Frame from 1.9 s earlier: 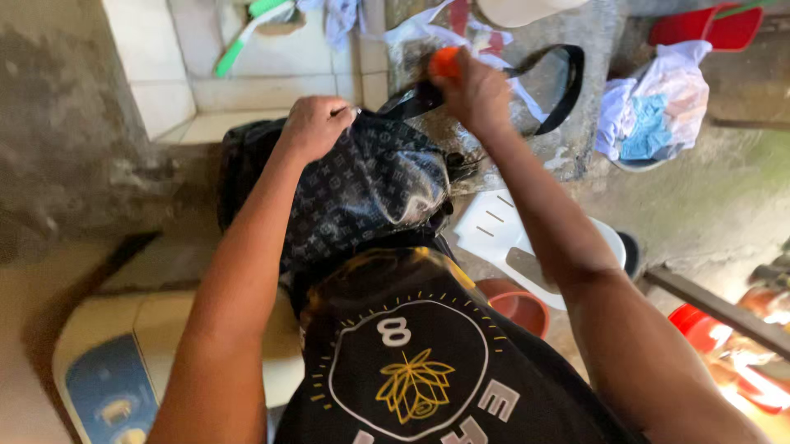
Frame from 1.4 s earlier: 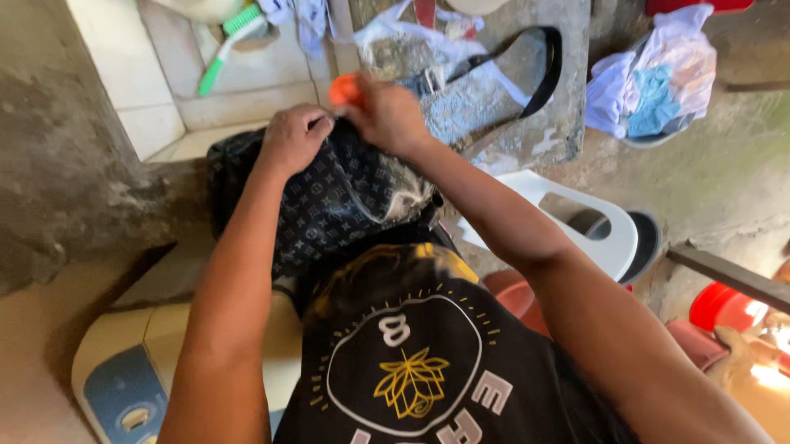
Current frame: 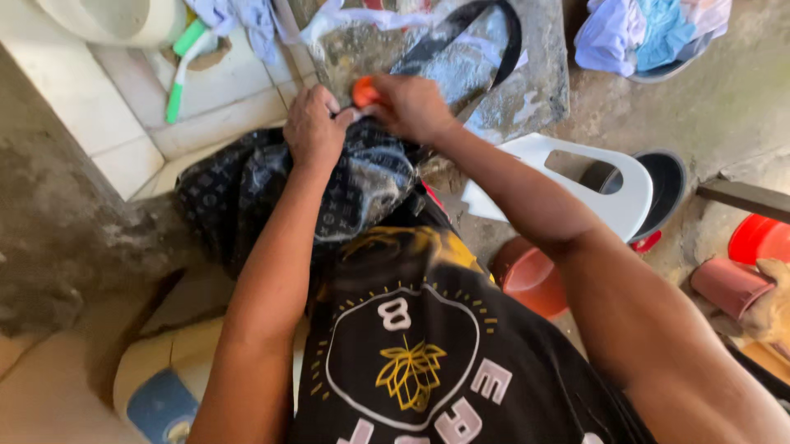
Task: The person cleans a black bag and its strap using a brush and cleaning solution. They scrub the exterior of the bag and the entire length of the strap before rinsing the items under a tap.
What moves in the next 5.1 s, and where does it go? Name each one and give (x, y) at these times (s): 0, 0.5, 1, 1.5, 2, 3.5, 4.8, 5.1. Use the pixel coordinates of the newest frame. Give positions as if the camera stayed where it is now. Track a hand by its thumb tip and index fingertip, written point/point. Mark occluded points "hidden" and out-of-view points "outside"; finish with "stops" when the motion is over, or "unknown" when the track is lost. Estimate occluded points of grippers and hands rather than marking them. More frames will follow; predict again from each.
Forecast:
orange scrub brush: (368, 92) (452, 63) (441, 53) (370, 83) (380, 60) (353, 116) (390, 76) (485, 52)
left hand: (356, 121)/(331, 117) (374, 129)/(365, 96) (358, 96)/(352, 101) (340, 98)/(328, 89) (324, 115)/(320, 107) (370, 137)/(341, 121) (360, 140)/(341, 122) (351, 122)/(353, 116)
right hand: (381, 110)/(386, 88) (447, 55)/(461, 61) (436, 65)/(452, 65) (371, 94)/(380, 79) (374, 72)/(394, 53) (356, 125)/(365, 103) (385, 92)/(397, 75) (475, 35)/(484, 41)

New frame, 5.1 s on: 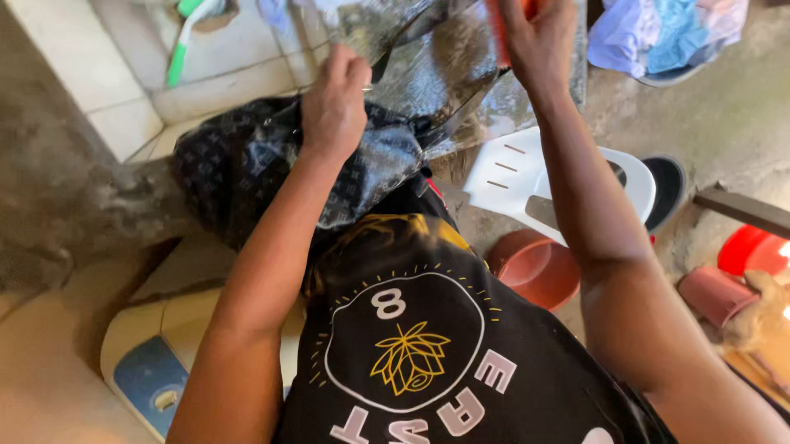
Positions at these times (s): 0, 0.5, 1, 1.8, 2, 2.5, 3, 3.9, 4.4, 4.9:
black patterned bag with strap: (300, 166) (307, 167) (304, 170) (308, 188) (309, 193) (309, 176) (301, 176) (310, 166) (302, 167) (294, 168)
orange scrub brush: (509, 22) (363, 64) (396, 63) (553, 40) (554, 46) (547, 17) (443, 42) (392, 34) (401, 46) (470, 31)
left hand: (359, 93)/(361, 87) (361, 104)/(341, 87) (348, 113)/(336, 100) (341, 134)/(345, 94) (311, 150)/(332, 120) (324, 64)/(315, 83) (328, 62)/(320, 80) (365, 48)/(302, 1) unknown
right hand: (499, 1)/(508, 9) (363, 79)/(381, 66) (389, 73)/(406, 52) (516, 56)/(526, 40) (522, 63)/(534, 45) (491, 26)/(511, 0) (442, 57)/(463, 30) (387, 53)/(400, 34) (417, 65)/(428, 46) (456, 64)/(484, 43)

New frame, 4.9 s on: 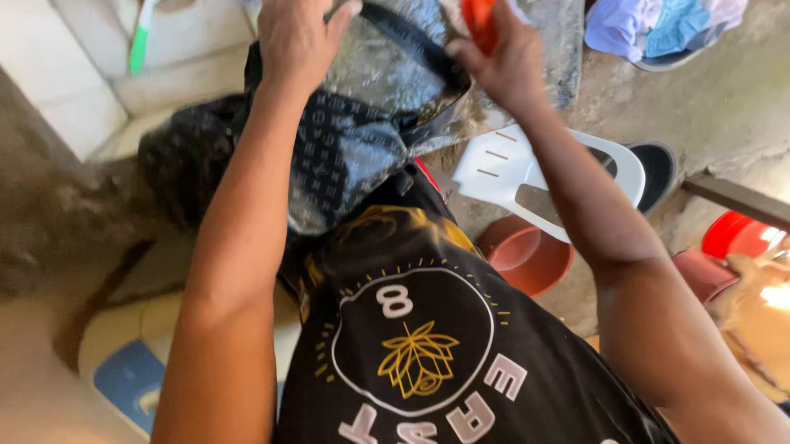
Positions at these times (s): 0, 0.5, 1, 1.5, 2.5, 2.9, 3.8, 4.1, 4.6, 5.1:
black patterned bag with strap: (284, 166) (294, 168) (294, 164) (284, 170) (313, 199) (294, 210) (231, 193) (236, 199) (135, 346) outside
orange scrub brush: (481, 20) (507, 30) (369, 63) (414, 76) (565, 97) stops
left hand: (351, 12)/(327, 5) (356, 59)/(337, 66) (352, 73)/(317, 63) (350, 82)/(313, 67) (203, 3)/outside (367, 211)/(295, 79) outside (203, 195)/(149, 135) (50, 324)/(42, 305) unknown
right hand: (452, 57)/(480, 35) (474, 61)/(477, 48) (374, 75)/(368, 55) (412, 86)/(417, 63) (446, 112)/(471, 100) (370, 131)/(364, 104) (382, 146)/(402, 109) (349, 92)/(335, 90) (304, 111)/outside (308, 327)/(134, 172)

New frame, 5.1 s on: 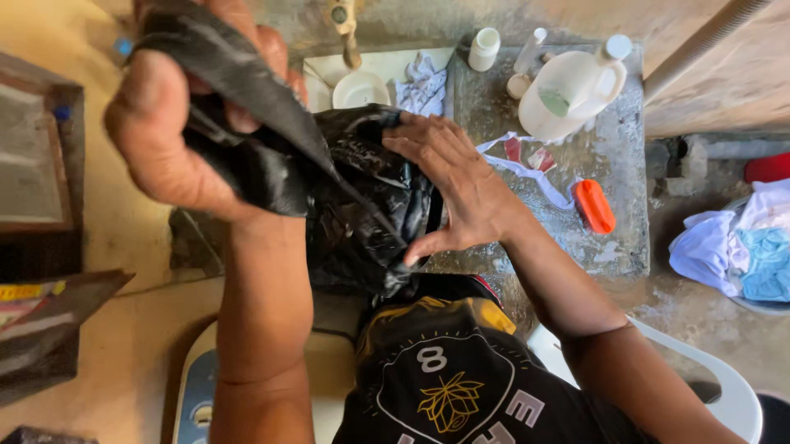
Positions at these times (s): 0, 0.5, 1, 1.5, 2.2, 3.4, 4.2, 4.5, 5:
black patterned bag with strap: (364, 203) (464, 180) (447, 200) (479, 194) (434, 182) (447, 189) (444, 194) (439, 197) (455, 173)
cream star-shaped tap handle: (341, 15) (341, 15) (341, 15) (341, 15) (353, 46) (407, 61) stops
left hand: (168, 88)/(200, 59) (407, 70)/(371, 23) (500, 67)/(509, 81) (358, 105)/(323, 54) (363, 20)/(346, 16) (374, 106)/(387, 101) (368, 104)/(381, 101) (376, 98)/(383, 98) (357, 96)/(376, 85)
right hand: (410, 262)/(398, 141) (398, 270)/(461, 176) (513, 242)/(526, 237) (458, 140)/(475, 123) (388, 122)/(381, 97) (383, 122)/(390, 103) (384, 108)/(399, 113) (389, 127)/(395, 118) (449, 84)/(441, 76)

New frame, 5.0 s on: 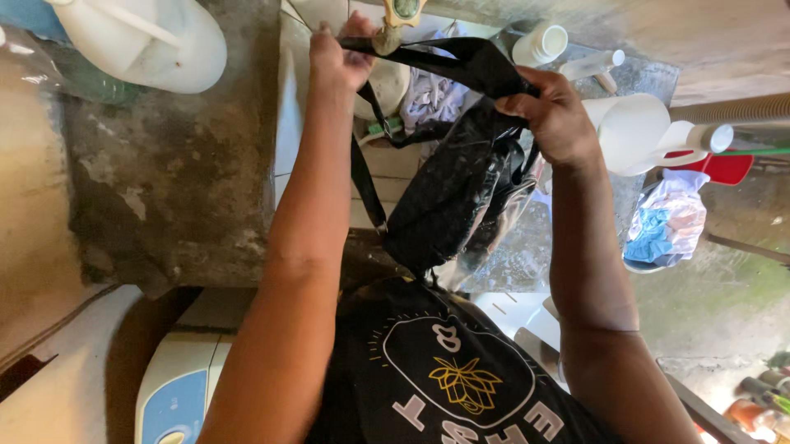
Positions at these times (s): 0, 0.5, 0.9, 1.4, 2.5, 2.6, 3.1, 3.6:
black patterned bag with strap: (459, 191) (460, 200) (445, 180) (489, 179) (441, 184) (432, 173) (420, 183) (428, 173)
left hand: (324, 25)/(358, 20) (422, 83)/(395, 31) (371, 54)/(378, 37) (378, 24)/(378, 14) (410, 66)/(405, 69) (392, 76)/(386, 84) (417, 67)/(420, 76) (392, 134)/(364, 120)
right hand: (501, 107)/(487, 84) (463, 89)/(451, 82) (466, 86)/(458, 84) (587, 93)/(571, 92) (496, 134)/(492, 132) (485, 129)/(482, 132) (420, 141)/(421, 117) (499, 150)/(497, 131)

